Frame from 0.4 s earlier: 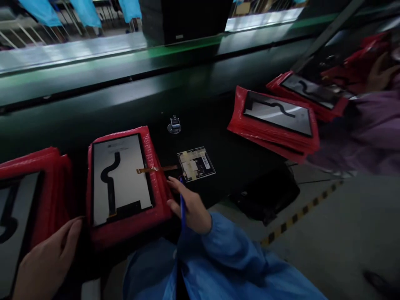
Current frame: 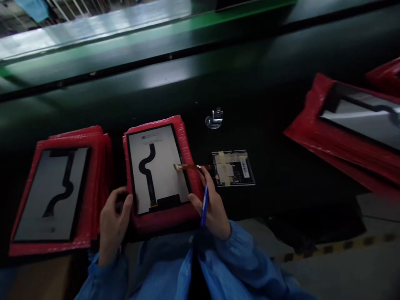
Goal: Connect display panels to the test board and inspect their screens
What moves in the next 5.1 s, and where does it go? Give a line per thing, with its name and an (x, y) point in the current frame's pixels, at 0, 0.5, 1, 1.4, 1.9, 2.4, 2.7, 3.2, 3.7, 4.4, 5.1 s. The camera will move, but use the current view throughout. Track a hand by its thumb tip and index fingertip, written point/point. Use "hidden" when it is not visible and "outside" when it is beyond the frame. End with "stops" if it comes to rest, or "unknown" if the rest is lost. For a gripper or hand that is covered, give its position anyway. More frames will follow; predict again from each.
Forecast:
blue pen: (205, 206) (214, 206) (194, 215) (194, 211) (209, 208) (240, 178) (222, 162) (224, 143) (221, 153) (220, 157) (218, 165)
display panel with black flex cable: (157, 168) (163, 172) stops
red bubble-wrap sleeve: (161, 171) (166, 174) stops
orange test board flex cable: (191, 167) (194, 176) (185, 168) (185, 168) (185, 168) (208, 171) (189, 163) (184, 156) (189, 153) (188, 156) (185, 159)
left hand: (134, 192)/(130, 189) (139, 190)/(130, 176) (160, 152)/(162, 144) (159, 155)/(164, 149) (160, 158)/(166, 154) (172, 186)/(173, 198) (166, 186)/(163, 148) (161, 202)/(162, 171) (166, 193)/(146, 167) (165, 172)/(185, 187) (153, 147)/(158, 168)
right hand: (188, 192)/(201, 164) (202, 191)/(217, 164) (162, 195)/(174, 205) (163, 197)/(175, 209) (192, 185)/(201, 194) (215, 179)/(210, 154) (194, 168)/(190, 150) (182, 151)/(184, 149) (183, 152)/(188, 153) (183, 155)/(185, 157) (183, 159)/(184, 162)

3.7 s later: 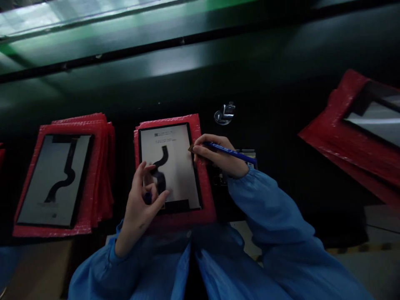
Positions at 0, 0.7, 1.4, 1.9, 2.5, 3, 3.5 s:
blue pen: (230, 152) (229, 156) (226, 164) (221, 166) (220, 168) (214, 169) (213, 173)
orange test board flex cable: (195, 149) (194, 153) (190, 155) (186, 161) (187, 162) (185, 165) (184, 166)
left hand: (169, 188)/(149, 160) (170, 169)/(189, 185) (157, 141)/(161, 162) (179, 161)/(179, 165) (176, 163)/(176, 171) (180, 167)/(183, 171) (180, 168)/(183, 172)
right hand: (189, 148)/(194, 149) (189, 151)/(191, 153) (188, 155)/(189, 158) (187, 160)/(189, 163) (186, 161)/(190, 165) (182, 164)/(187, 167) (184, 166)/(185, 169)

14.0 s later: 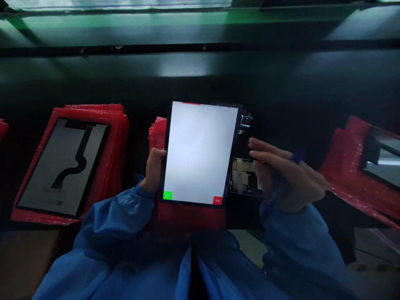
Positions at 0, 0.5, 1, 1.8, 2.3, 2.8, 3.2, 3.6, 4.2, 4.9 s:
blue pen: (283, 182) (274, 179) (271, 178) (228, 156) (260, 169) (252, 176) (251, 179) (251, 179) (274, 174) hidden
display panel with black flex cable: (199, 153) (193, 153) (192, 153) (178, 172) (178, 172) (178, 172) (178, 172) (178, 172) (178, 174) (169, 183)
red bubble-wrap sleeve: (189, 187) (189, 187) (189, 187) (189, 187) (189, 187) (189, 187) (189, 187) (189, 187) (189, 177) (175, 185)
orange test board flex cable: hidden hidden hidden (223, 150) (224, 160) (217, 166) (216, 169) (216, 171) (234, 161) hidden
left hand: (165, 152)/(161, 155) (160, 150)/(156, 155) (160, 149)/(164, 155) (132, 167)/(153, 147) (224, 166)/(224, 159) (214, 170)/(220, 166) (219, 173)/(219, 174) (224, 177)/(218, 175) (155, 160)/(155, 162) (142, 168)/(140, 166)
right hand: (247, 162)/(246, 152) (259, 166)/(255, 163) (259, 164)/(253, 163) (219, 161)/(210, 162) (227, 168)/(244, 158) (224, 168)/(242, 169) (224, 172)/(242, 173) (223, 173)/(240, 173) (239, 159)/(257, 163) unknown

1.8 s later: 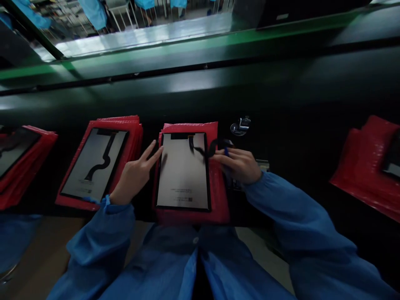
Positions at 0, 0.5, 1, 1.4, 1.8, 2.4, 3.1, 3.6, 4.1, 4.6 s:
blue pen: (226, 152) (253, 161) (247, 168) (247, 171) (247, 171) (266, 165) hidden hidden (254, 208) (219, 203)
display panel with black flex cable: (184, 171) (184, 171) (184, 171) (184, 171) (184, 171) (184, 171) (175, 180) (95, 167) (94, 163) (94, 163)
red bubble-wrap sleeve: (190, 173) (190, 173) (190, 173) (190, 173) (190, 173) (193, 172) (180, 179) (102, 167) (99, 161) (99, 161)
orange test board flex cable: (225, 150) (225, 159) (220, 165) (218, 167) (218, 169) (235, 160) hidden hidden (206, 167) (205, 167)
left hand: (145, 163)/(162, 147) (221, 161)/(223, 155) (214, 164)/(219, 162) (218, 167)/(218, 168) (222, 169)/(217, 169) (163, 156)/(163, 159) (153, 163)/(151, 164) (71, 153)/(70, 152) (161, 166)/(168, 160) (190, 147)/(189, 152)
right hand: (219, 157)/(210, 158) (223, 161)/(240, 153) (223, 162)/(238, 163) (223, 166)/(238, 166) (221, 166)/(237, 166) (234, 154)/(252, 157) unknown

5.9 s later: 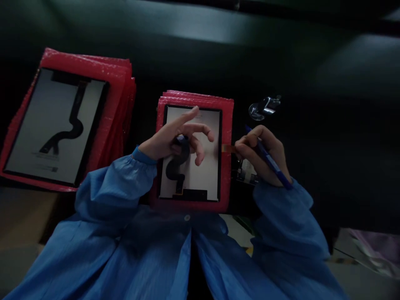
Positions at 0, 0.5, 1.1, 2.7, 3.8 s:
blue pen: (269, 158) (256, 152) (253, 157) (195, 201) hidden
display panel with black flex cable: (190, 153) (190, 153) (190, 153) (190, 155) (267, 76)
orange test board flex cable: (229, 149) (224, 142) (222, 147) (225, 148) hidden
right hand: (233, 144)/(251, 146) (225, 139)/(242, 142) (222, 145)/(239, 147) (177, 196)/(173, 177) unknown

